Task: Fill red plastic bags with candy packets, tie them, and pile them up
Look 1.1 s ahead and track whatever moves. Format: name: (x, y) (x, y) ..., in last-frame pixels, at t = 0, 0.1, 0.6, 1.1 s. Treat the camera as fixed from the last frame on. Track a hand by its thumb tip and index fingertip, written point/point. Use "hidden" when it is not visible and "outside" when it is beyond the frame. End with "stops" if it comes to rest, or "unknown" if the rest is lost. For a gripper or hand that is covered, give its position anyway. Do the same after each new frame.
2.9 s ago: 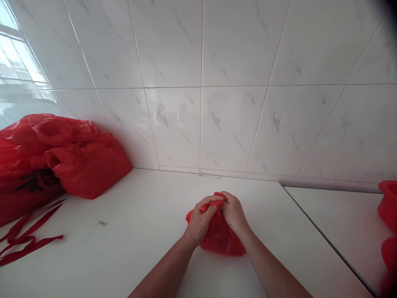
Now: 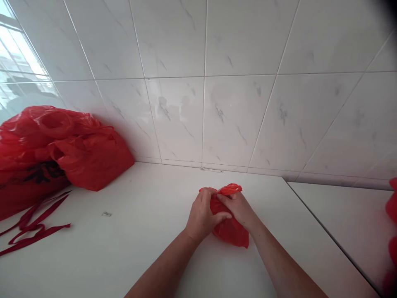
left hand: (226, 211)/(221, 199) (223, 208)/(221, 205) (213, 201)/(218, 197) (212, 205)/(219, 207)
right hand: (218, 195)/(217, 202) (218, 194)/(220, 202) (221, 196)/(219, 201) (223, 206)/(219, 202)

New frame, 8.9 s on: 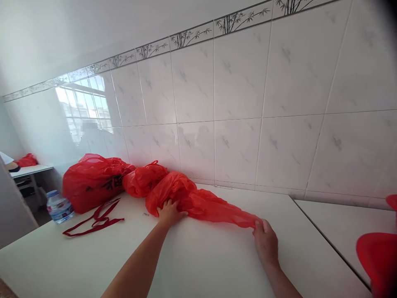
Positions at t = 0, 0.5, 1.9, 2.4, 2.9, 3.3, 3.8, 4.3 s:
thin red plastic bag: (218, 209) (232, 206) hidden (248, 227) (252, 231) (240, 226) (240, 225) (245, 235)
left hand: (183, 212)/(179, 202) (206, 217)/(210, 209) (228, 212)/(228, 206) (222, 212)/(230, 199) unknown
right hand: (259, 223)/(256, 226) (264, 220)/(265, 231) unknown

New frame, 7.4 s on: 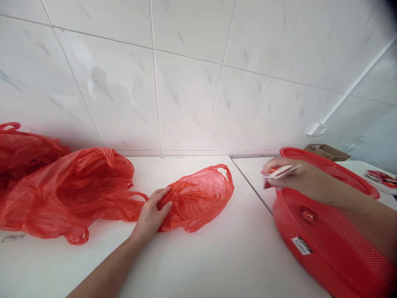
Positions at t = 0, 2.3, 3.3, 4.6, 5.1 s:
thin red plastic bag: (195, 199) (198, 198) (202, 201) (197, 203) (197, 206)
handful of red and white candy packets: (279, 175) (191, 204) stops
dark red candy packet: (308, 215) (287, 188) (200, 212) hidden (193, 217)
left hand: (171, 201)/(173, 188) (168, 207)/(175, 189) (164, 213)/(168, 183) (162, 212)/(162, 184) (166, 194)/(162, 184)
right hand: (268, 177)/(267, 178) (278, 191)/(268, 182) (211, 218)/(200, 224) (226, 180)/(224, 178) (227, 193)/(225, 187)

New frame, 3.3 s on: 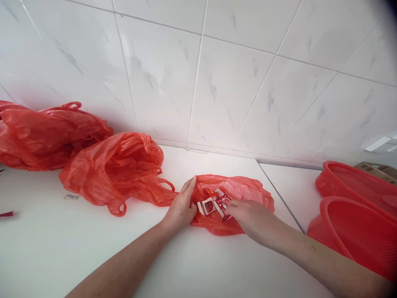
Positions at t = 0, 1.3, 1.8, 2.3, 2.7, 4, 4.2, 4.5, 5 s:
thin red plastic bag: (230, 203) (224, 203) (225, 207) (235, 206) (231, 214) (226, 197) (220, 195) (218, 188) (215, 195)
left hand: (189, 205)/(196, 176) (189, 204)/(190, 176) (197, 188)/(192, 177) (188, 201)/(199, 194) (190, 176)/(197, 166) (199, 173)/(203, 176) (197, 173)/(202, 174) (201, 172)/(205, 173) (198, 170)/(201, 178)
right hand: (239, 223)/(226, 225) (260, 187)/(255, 183) (259, 200)/(255, 193) (286, 180)/(278, 177) (279, 182)/(274, 176) (274, 202)/(262, 169) (245, 191)/(238, 179) (244, 164)/(243, 167) (241, 170)/(241, 185)

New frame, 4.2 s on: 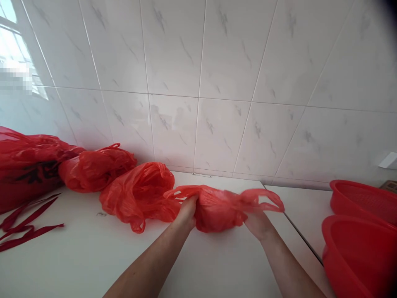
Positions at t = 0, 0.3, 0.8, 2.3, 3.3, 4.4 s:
thin red plastic bag: (218, 210) (217, 204) (214, 210) (214, 224) (220, 203) (216, 210)
left hand: (200, 192)/(205, 193) (203, 191)/(207, 192) (200, 188)/(203, 195) (208, 194)/(211, 197) (194, 189)/(193, 202) (201, 193)/(202, 199)
right hand: (236, 203)/(231, 194) (238, 182)/(237, 185) (233, 187)/(235, 200) (212, 207)/(209, 197) (238, 196)/(241, 194) (221, 195)/(211, 196)

